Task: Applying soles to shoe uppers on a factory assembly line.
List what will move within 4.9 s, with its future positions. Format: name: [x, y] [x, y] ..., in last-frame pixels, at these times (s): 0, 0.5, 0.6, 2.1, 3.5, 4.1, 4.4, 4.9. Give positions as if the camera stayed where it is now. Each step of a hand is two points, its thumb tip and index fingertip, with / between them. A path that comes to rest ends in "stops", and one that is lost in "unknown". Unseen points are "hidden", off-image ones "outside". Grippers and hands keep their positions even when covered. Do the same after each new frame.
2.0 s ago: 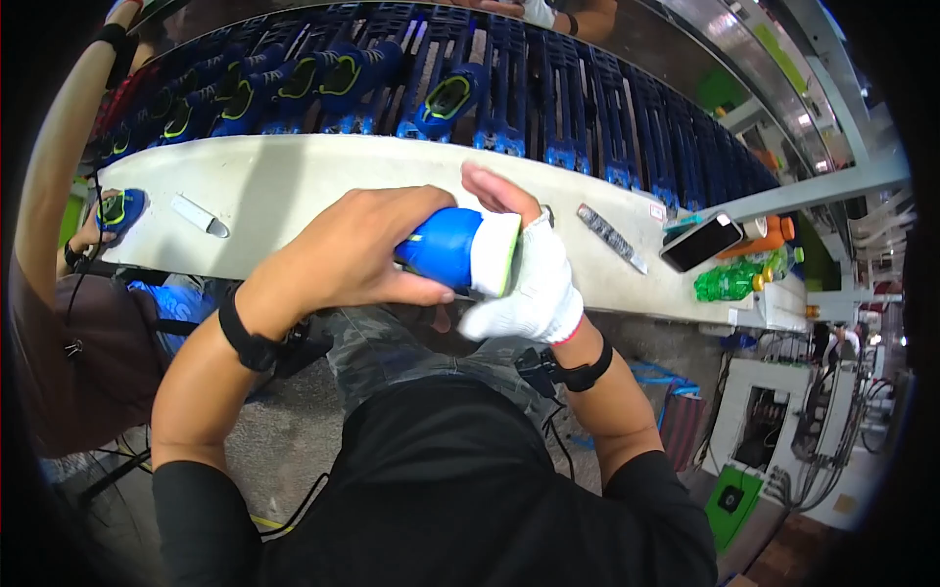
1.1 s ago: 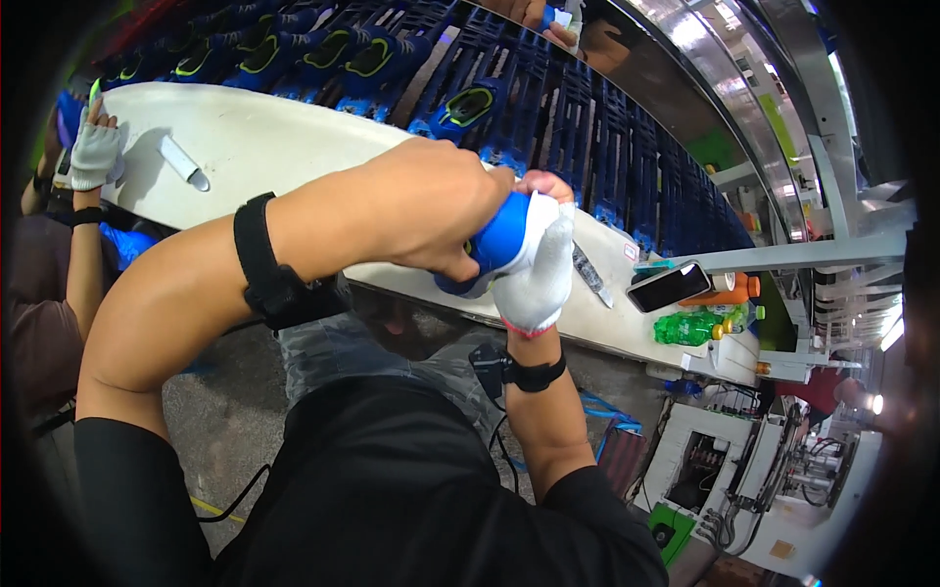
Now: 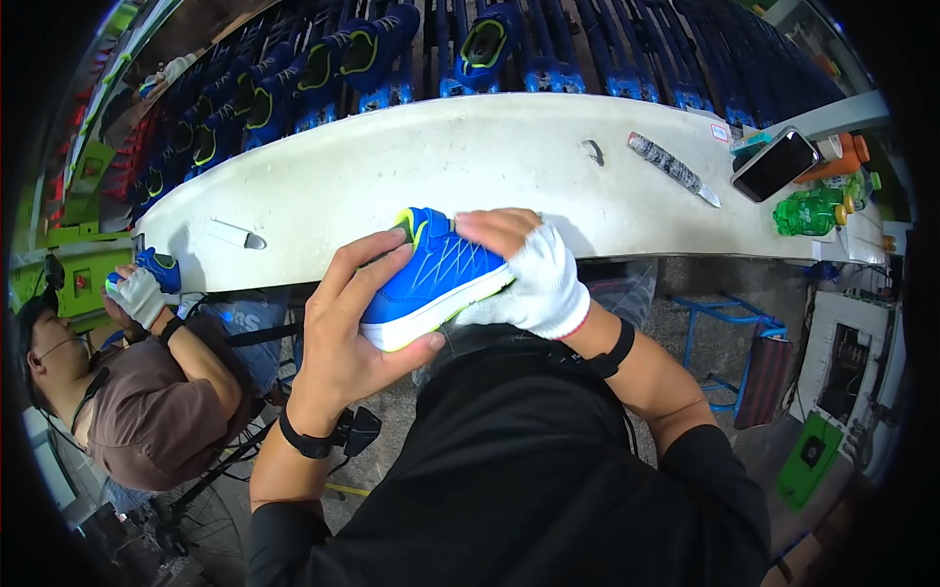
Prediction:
blue sneaker with white and green sole: [435, 279] [438, 264] [437, 277] [619, 254] hidden hidden hidden hidden
blue shoe upper: [486, 44] [486, 44] [486, 44] [486, 44] [494, 184] [506, 241] [523, 251] [505, 253]
white and green sole: hidden hidden hidden hidden outside [521, 314] [532, 317] [502, 314]
left hand: [433, 335]/[416, 252] [422, 315]/[403, 255] [435, 329]/[421, 262] [547, 72]/[502, 19] [509, 215]/[533, 164] [491, 318]/[467, 294] [520, 348]/[476, 307] [489, 335]/[432, 312]
right hand: [460, 318]/[461, 227] [477, 338]/[492, 335] [481, 310]/[484, 273] [595, 363]/[672, 228] outside [529, 352]/[557, 307] [525, 339]/[572, 308] [494, 328]/[528, 296]

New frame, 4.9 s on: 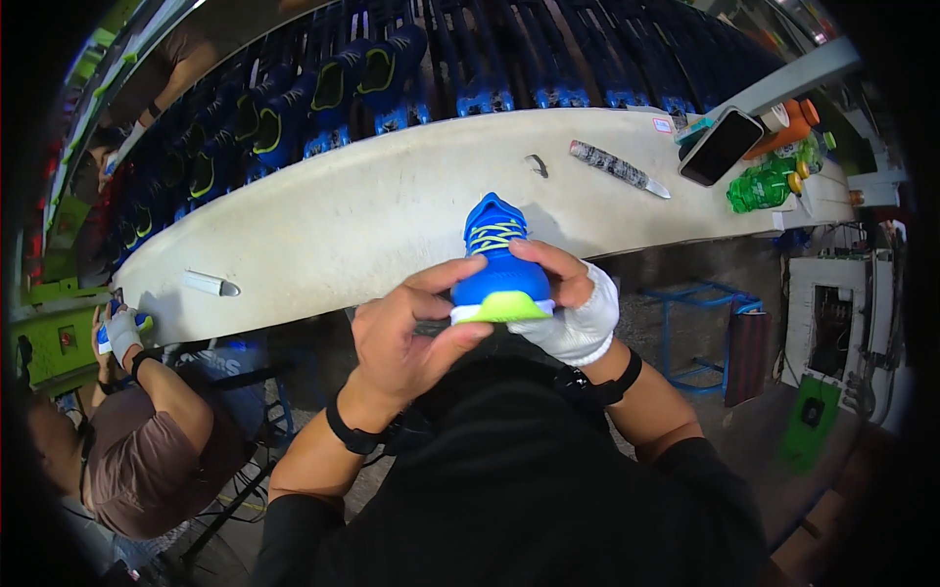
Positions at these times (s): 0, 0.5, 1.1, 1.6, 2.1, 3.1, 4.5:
blue shoe upper: [498, 255] [444, 262] [540, 270] [540, 269] [436, 267] [521, 200] [420, 291]
white and green sole: [502, 308] [440, 308] [555, 318] [576, 325] [500, 283] [557, 183] [425, 340]
left hand: [494, 326]/[442, 313] [446, 342]/[412, 249] [511, 332]/[502, 289] [538, 339]/[521, 317] [435, 321]/[418, 227] [527, 241]/[489, 171] [416, 360]/[409, 283]
right hand: [495, 324]/[522, 290] [480, 316]/[498, 283] [525, 365]/[563, 264] [541, 360]/[574, 285] [537, 213]/[529, 186] [585, 150]/[527, 116] [453, 337]/[432, 221]

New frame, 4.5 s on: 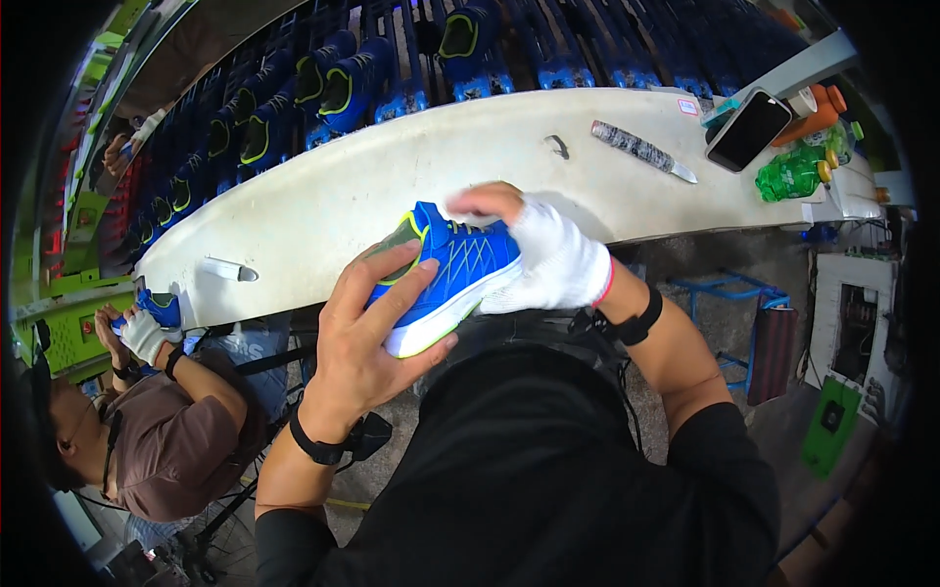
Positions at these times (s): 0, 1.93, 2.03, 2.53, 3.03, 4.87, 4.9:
blue shoe upper: [467, 37] [401, 223] [379, 227] [409, 265] [438, 264] [471, 278] [473, 276]
white and green sole: hidden outside outside [614, 224] [491, 311] [524, 319] [528, 319]
left hand: [439, 335]/[432, 259] [473, 221]/[464, 168] [491, 211]/[496, 160] [450, 289]/[428, 255] [478, 341]/[437, 315] [514, 331]/[473, 298] [522, 329]/[479, 300]
right hand: [476, 313]/[455, 199] outside outside [660, 234]/[653, 181] [498, 331]/[527, 294] [486, 378]/[516, 275] [488, 367]/[524, 266]

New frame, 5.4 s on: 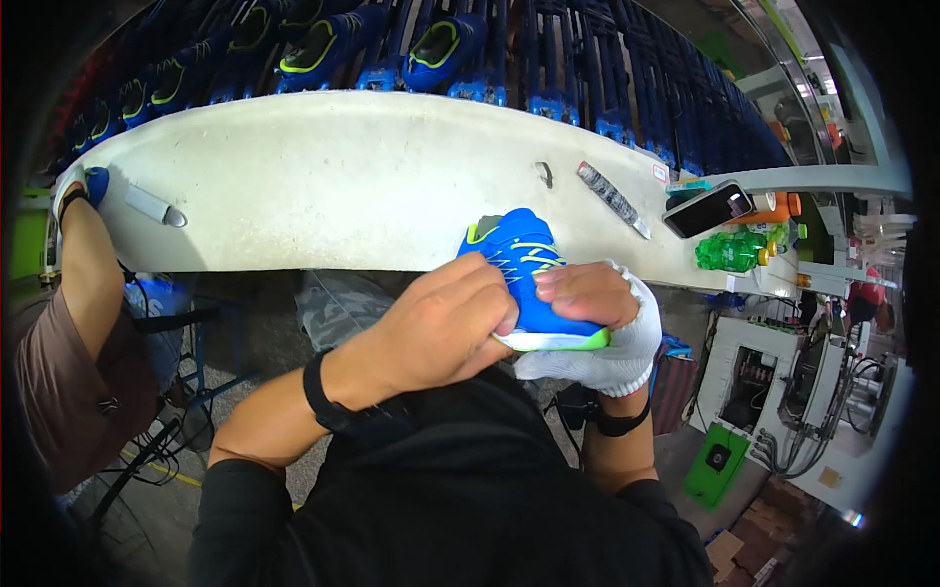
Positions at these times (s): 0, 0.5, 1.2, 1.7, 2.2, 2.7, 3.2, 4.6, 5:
blue shoe upper: [526, 271] [505, 279] [432, 183] [552, 211] [513, 261] [380, 267] [450, 302] hidden hidden
white and green sole: [552, 339] [508, 328] [519, 183] [591, 208] [536, 303] [371, 331] [444, 366] hidden hidden
blue shoe upper: [445, 48] [445, 48] [445, 48] [445, 48] [445, 48] [445, 48] [445, 48] [396, 197] [477, 251]
left hand: [504, 341]/[497, 328] [425, 287]/[450, 245] [427, 238]/[416, 142] [548, 257]/[534, 175] [464, 337]/[533, 216] [373, 348]/[390, 257] [424, 381]/[454, 258] [451, 217]/[449, 162] [473, 273]/[489, 232]
right hand: [518, 366]/[560, 299] [588, 318]/[599, 288] [575, 165]/[549, 114] [648, 201]/[579, 118] [501, 319]/[561, 213] [419, 333]/[458, 331] [481, 277]/[480, 216] unknown

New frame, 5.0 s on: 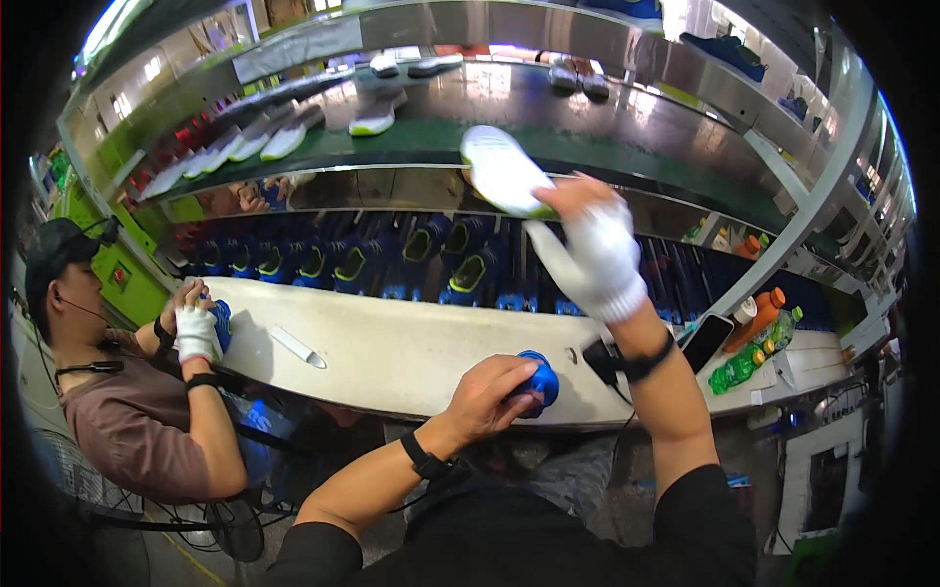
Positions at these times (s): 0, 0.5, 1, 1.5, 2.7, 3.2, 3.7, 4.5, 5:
blue shoe upper: [535, 382] [541, 381] [542, 393] [532, 387] [565, 405] [562, 406] [545, 408] [509, 352] [592, 388]
white and green sole: [507, 173] [555, 422] [547, 424] [537, 414] [571, 431] [576, 438] [549, 434] [550, 347] [607, 373]
left hand: [534, 399]/[539, 368] [530, 414]/[519, 404] [540, 437]/[514, 418] [517, 427]/[528, 394] [549, 443]/[549, 404] [550, 458]/[534, 440] [491, 425]/[509, 388] [509, 381]/[493, 330] [578, 407]/[573, 361]
right hand: [535, 236]/[542, 204] [572, 428]/[575, 413] [543, 443]/[571, 423] [523, 430]/[551, 416] [543, 467]/[579, 392] [551, 459]/[583, 410] [635, 410]/[623, 396] [574, 324]/[559, 305] [608, 345]/[587, 317]

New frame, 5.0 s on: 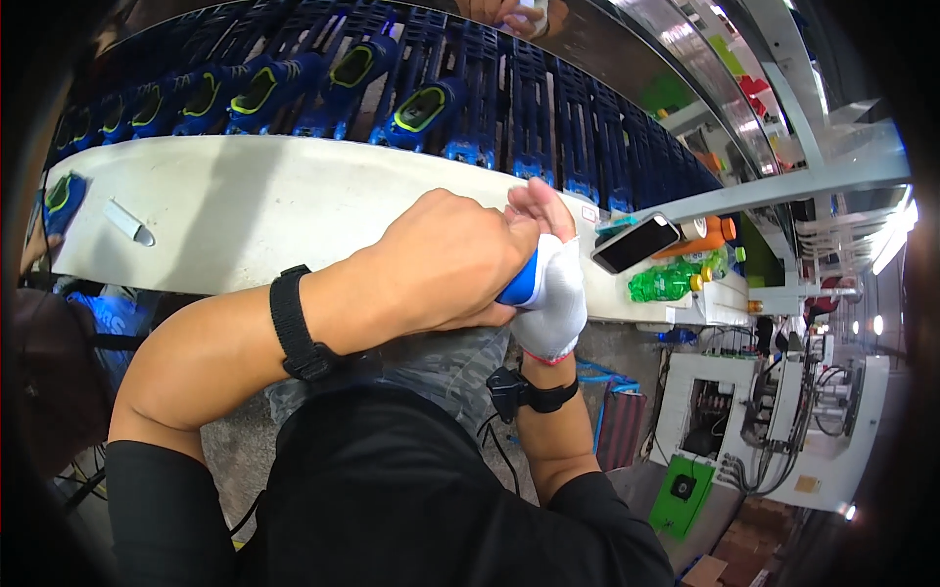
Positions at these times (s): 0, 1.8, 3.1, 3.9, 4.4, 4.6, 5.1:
blue shoe upper: [421, 112] [433, 102] [356, 284] [357, 284] [310, 283] [301, 283] [404, 305]
white and green sole: hidden hidden [422, 386] [344, 338] [305, 337] [297, 327] [400, 357]
left hand: [499, 303]/[501, 242] [406, 106]/[397, 113] [352, 329]/[340, 280] [358, 368]/[313, 338] [316, 378]/[291, 240] [289, 360]/[262, 259] [391, 366]/[385, 309]

